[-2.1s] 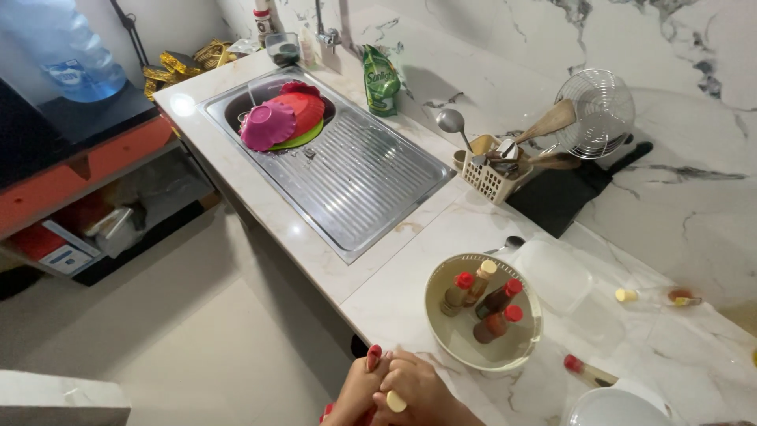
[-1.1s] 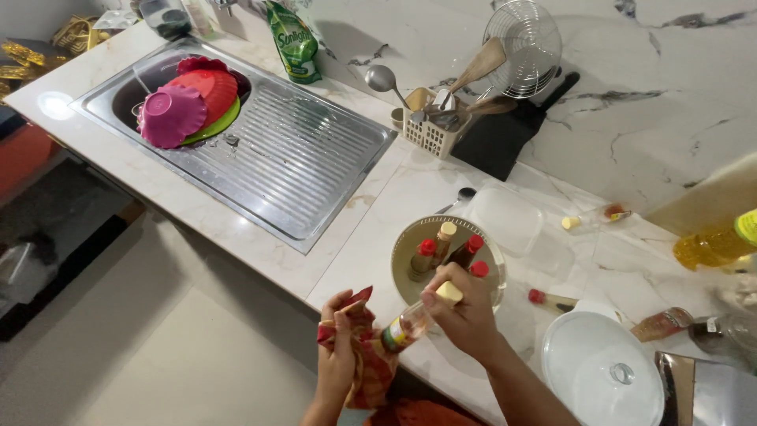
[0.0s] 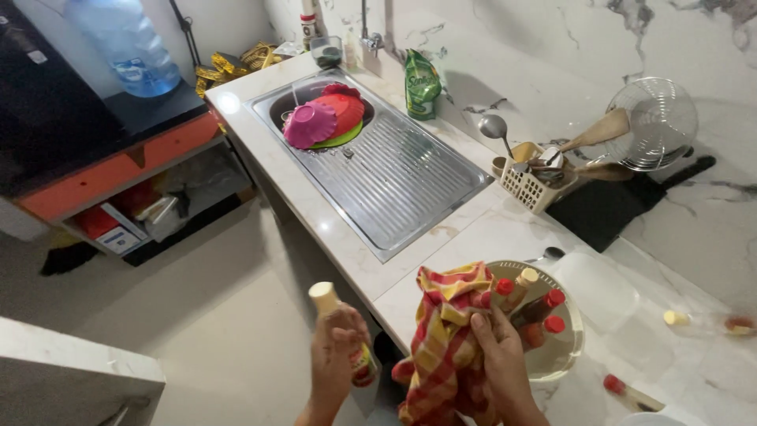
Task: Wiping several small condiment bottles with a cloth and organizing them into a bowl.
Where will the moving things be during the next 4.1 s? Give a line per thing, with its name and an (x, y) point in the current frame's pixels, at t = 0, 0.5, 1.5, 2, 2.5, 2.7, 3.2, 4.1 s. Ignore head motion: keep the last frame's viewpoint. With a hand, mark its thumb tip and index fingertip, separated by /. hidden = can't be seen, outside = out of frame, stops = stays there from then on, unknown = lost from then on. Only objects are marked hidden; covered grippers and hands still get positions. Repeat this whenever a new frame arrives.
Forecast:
red and yellow checkered cloth: (447, 343) (462, 321) (445, 304) (415, 329) (460, 329) (453, 317) (448, 322) (417, 400)
yellow-capped bottle with green and yellow label: (345, 335) (384, 335) (457, 334) (467, 337) (473, 350) (474, 348) (489, 332) (422, 374)
left hand: (336, 328)/(352, 310) (415, 338)/(415, 332) (438, 366)/(421, 344) (426, 349)/(439, 349) (455, 379)/(434, 340) (448, 364)/(439, 334) (455, 364)/(459, 339) (444, 415)/(439, 349)
right hand: (471, 318)/(463, 303) (432, 341)/(443, 315) (473, 296)/(470, 288) (431, 343)/(441, 318) (504, 309)/(499, 302) (480, 324)/(487, 314) (465, 325)/(473, 309) (461, 373)/(454, 345)

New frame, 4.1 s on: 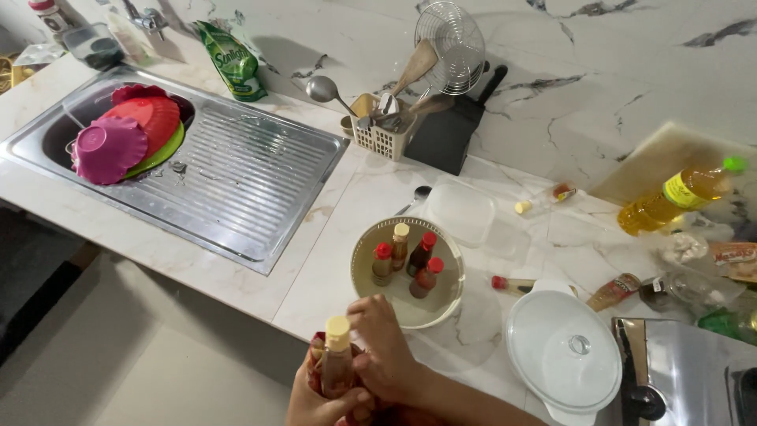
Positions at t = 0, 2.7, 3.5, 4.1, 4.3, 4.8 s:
red and yellow checkered cloth: (337, 396) hidden (258, 380) outside outside (390, 397)
yellow-capped bottle with green and yellow label: (337, 364) (402, 252) stops
yellow-capped clear bottle with red and yellow label: (545, 200) (504, 184) (234, 388) (266, 412) (323, 390) (362, 410)
right hand: (354, 361)/(347, 330) (500, 198)/(486, 179) (281, 360)/(272, 322) (320, 373)/(298, 321) (337, 328)/(335, 308) (420, 323)/(411, 328)

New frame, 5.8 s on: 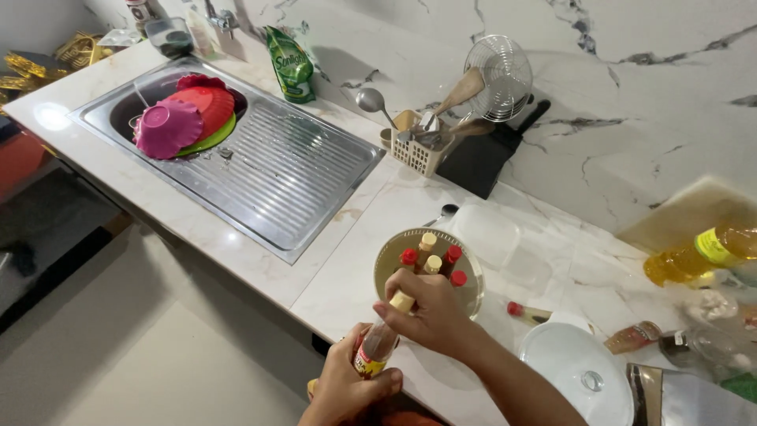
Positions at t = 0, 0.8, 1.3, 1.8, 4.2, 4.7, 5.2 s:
red and yellow checkered cloth: (322, 386) (303, 308) (337, 321) (369, 353) hidden hidden hidden
yellow-capped clear bottle with red and yellow label: (381, 338) (383, 301) (383, 296) (415, 285) (405, 287) stops
red-capped bottle with teal label: (529, 314) (529, 314) (529, 314) (529, 314) (521, 308) (517, 283) (542, 250)
left hand: (399, 378)/(392, 335) (287, 283)/(306, 272) (389, 343)/(368, 281) (381, 356)/(377, 317) unknown
right hand: (376, 308)/(392, 296) (389, 267)/(399, 267) (368, 280)/(377, 280) (437, 239)/(441, 246) (518, 313)/(524, 306) (513, 287)/(519, 287) (534, 262)/(539, 249)

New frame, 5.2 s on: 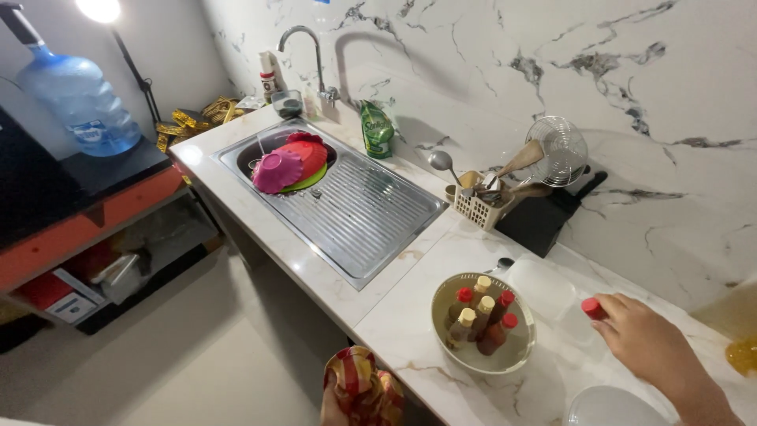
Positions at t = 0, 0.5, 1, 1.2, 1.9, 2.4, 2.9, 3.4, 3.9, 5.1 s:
red and yellow checkered cloth: hidden (364, 406) (359, 415) (368, 412) (389, 409) (391, 407) (373, 373) (360, 381) (384, 385) (342, 374)
red-capped bottle with teal label: (603, 315) (384, 401) (375, 395) (382, 391) (402, 384) (412, 381) (384, 397) (403, 377) (406, 373) (348, 371)
right hand: (595, 328)/(602, 316) (387, 417)/(375, 385) (376, 405)/(365, 380) (383, 402)/(371, 378) (395, 394)/(393, 366) (404, 388)/(402, 365) outside/(373, 415) (407, 391)/(408, 369) (408, 371)/(403, 346) (384, 411)/(389, 371)

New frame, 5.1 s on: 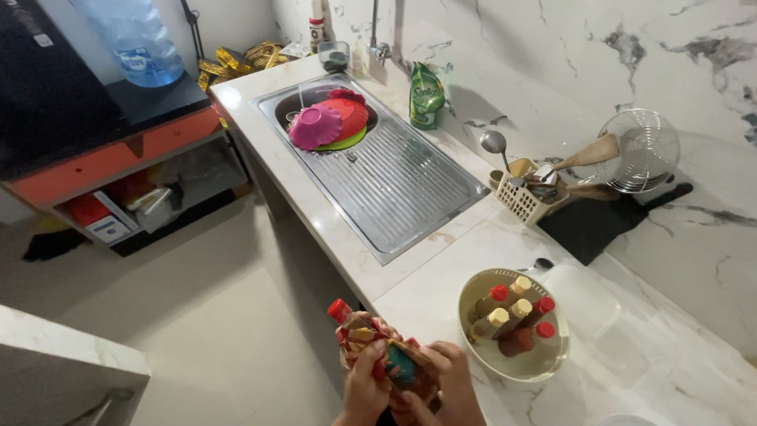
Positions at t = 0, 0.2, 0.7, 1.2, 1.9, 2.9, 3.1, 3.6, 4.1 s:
red and yellow checkered cloth: (373, 349) (368, 346) (381, 350) (352, 342) (383, 355) (382, 362) (386, 365) stops
red-capped bottle with teal label: (378, 347) (378, 342) (387, 350) (388, 368) (405, 374) (546, 343) (545, 347) (543, 348) (537, 343)
left hand: (383, 345)/(371, 315) (379, 343)/(363, 317) (392, 350)/(373, 323) (339, 327)/(331, 312) (375, 332)/(374, 324) (365, 338)/(367, 330) (375, 341)/(377, 332) stops
right hand: (409, 391)/(420, 355) (409, 389)/(422, 360) (403, 386)/(414, 345) (403, 375)/(405, 360) (412, 362)/(402, 349) (530, 350)/(545, 330) (524, 347)/(534, 326) (521, 344)/(546, 332) (507, 345)/(530, 328)

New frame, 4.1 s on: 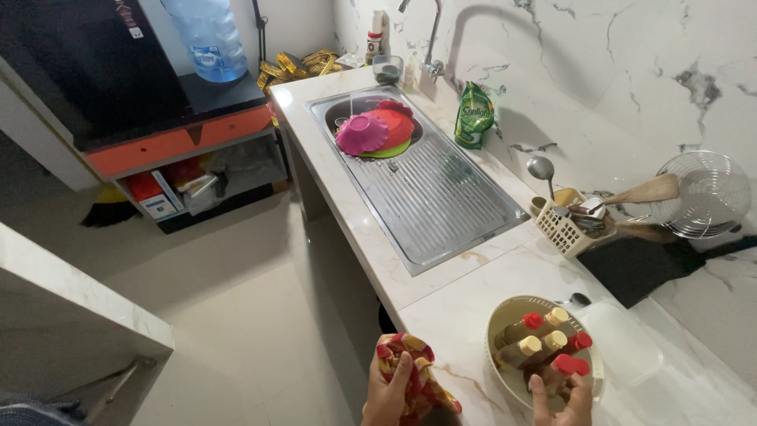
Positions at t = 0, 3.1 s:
red-capped bottle with teal label: (568, 381) (523, 369)
left hand: (405, 350)/(407, 343) (389, 377)/(395, 356)
right hand: (535, 378)/(561, 365) outside/(596, 386)

